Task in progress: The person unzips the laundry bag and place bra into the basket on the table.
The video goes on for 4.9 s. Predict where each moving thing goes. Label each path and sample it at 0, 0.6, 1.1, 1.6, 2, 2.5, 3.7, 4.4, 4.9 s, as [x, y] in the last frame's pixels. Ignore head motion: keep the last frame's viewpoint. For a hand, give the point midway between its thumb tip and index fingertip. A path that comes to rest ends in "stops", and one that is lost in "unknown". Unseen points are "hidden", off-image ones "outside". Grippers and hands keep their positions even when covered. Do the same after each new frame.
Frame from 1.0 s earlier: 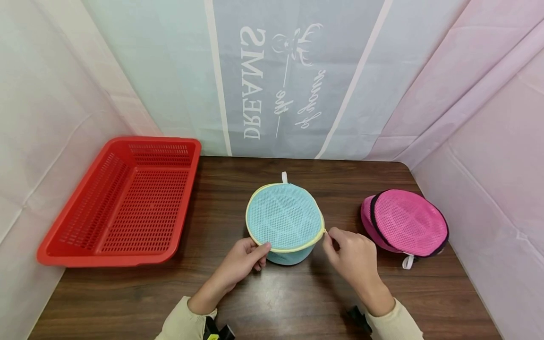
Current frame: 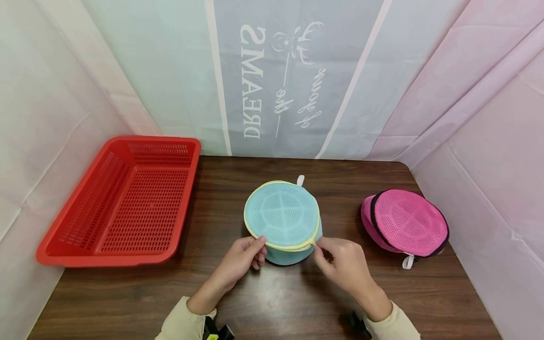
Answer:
left hand: [268, 248] [275, 253] [279, 253] [279, 255] [279, 256] [279, 257] [278, 258] stops
right hand: [327, 257] [312, 266] [301, 268] [299, 268] [299, 267] [303, 267] [324, 262] [336, 256] [341, 250]

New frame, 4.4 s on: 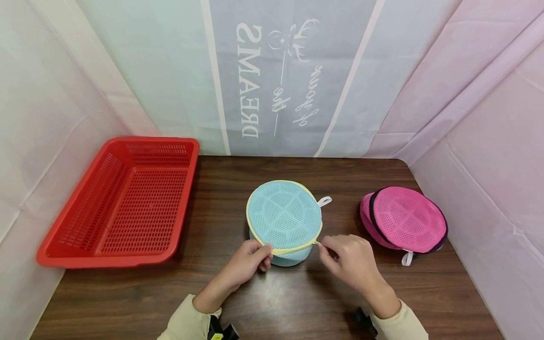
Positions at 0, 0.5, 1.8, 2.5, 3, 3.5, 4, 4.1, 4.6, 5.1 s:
left hand: [275, 257] [272, 258] [271, 263] [275, 258] [272, 257] [268, 253] [253, 231] [255, 231] [260, 234] [262, 238]
right hand: [334, 254] [339, 249] [342, 241] [340, 239] [340, 237] [331, 230] [303, 231] [295, 232] [279, 244] [276, 246]

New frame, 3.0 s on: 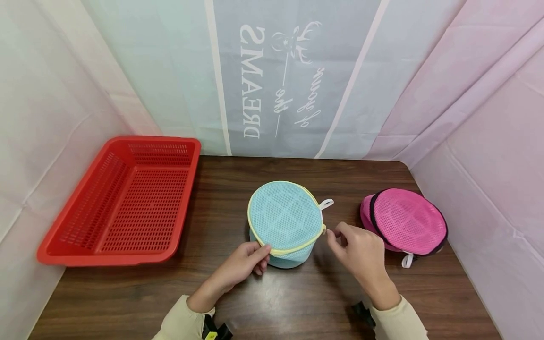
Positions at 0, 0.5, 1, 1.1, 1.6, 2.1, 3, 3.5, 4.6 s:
left hand: [273, 257] [269, 253] [254, 231] [255, 231] [261, 234] [262, 238] [264, 238] [266, 238] [269, 241]
right hand: [341, 237] [332, 230] [303, 231] [296, 232] [280, 244] [277, 246] [276, 249] stops

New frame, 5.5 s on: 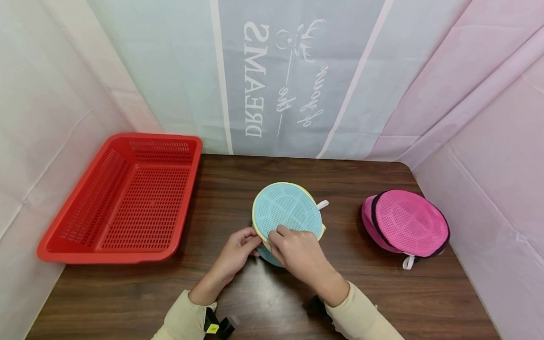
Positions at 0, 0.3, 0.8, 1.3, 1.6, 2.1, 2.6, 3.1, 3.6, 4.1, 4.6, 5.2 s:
light blue mesh laundry bag: [287, 223] [287, 223] [286, 224] [282, 226] [277, 223] [271, 221] stops
left hand: [266, 240] [265, 238] [263, 239] [259, 238] [253, 238] [244, 236] [241, 235] [242, 236] [242, 237] [242, 237] [244, 237] [241, 224]
right hand: [278, 246] [281, 244] [288, 237] [306, 226] [317, 220] [347, 217] [360, 216] [364, 220] [363, 227] [350, 234] [336, 236] [302, 246]

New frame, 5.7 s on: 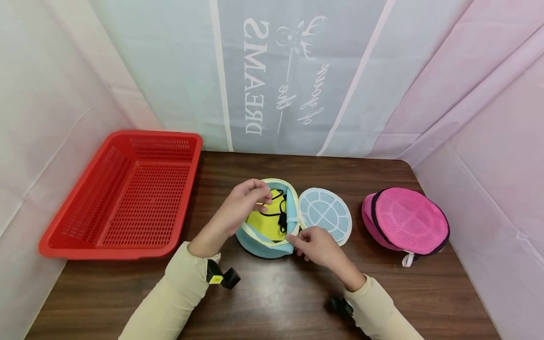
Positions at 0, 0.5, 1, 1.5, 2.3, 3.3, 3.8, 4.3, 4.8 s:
light blue mesh laundry bag: [269, 221] [269, 223] [268, 224] [268, 225] [269, 227] [270, 227] [270, 230] stops
yellow bra with black straps: [269, 216] [270, 217] [270, 216] [270, 218] [272, 220] [273, 217] [274, 208] [278, 198] [280, 194]
left hand: [273, 192] [271, 198] [269, 199] [269, 202] [270, 209] [269, 202] [268, 191] [266, 182] [264, 179]

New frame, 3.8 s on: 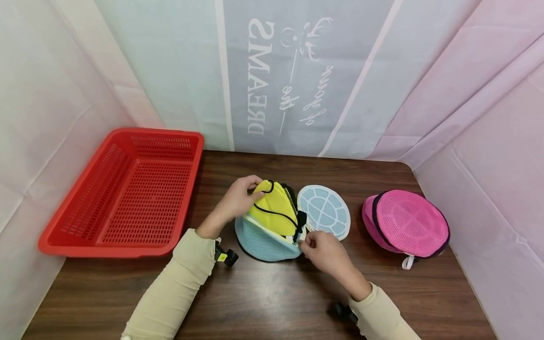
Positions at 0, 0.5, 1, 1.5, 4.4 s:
yellow bra with black straps: [275, 209] [280, 198] [282, 194] [277, 193] hidden
left hand: [269, 192] [268, 182] [266, 179] [258, 177] unknown

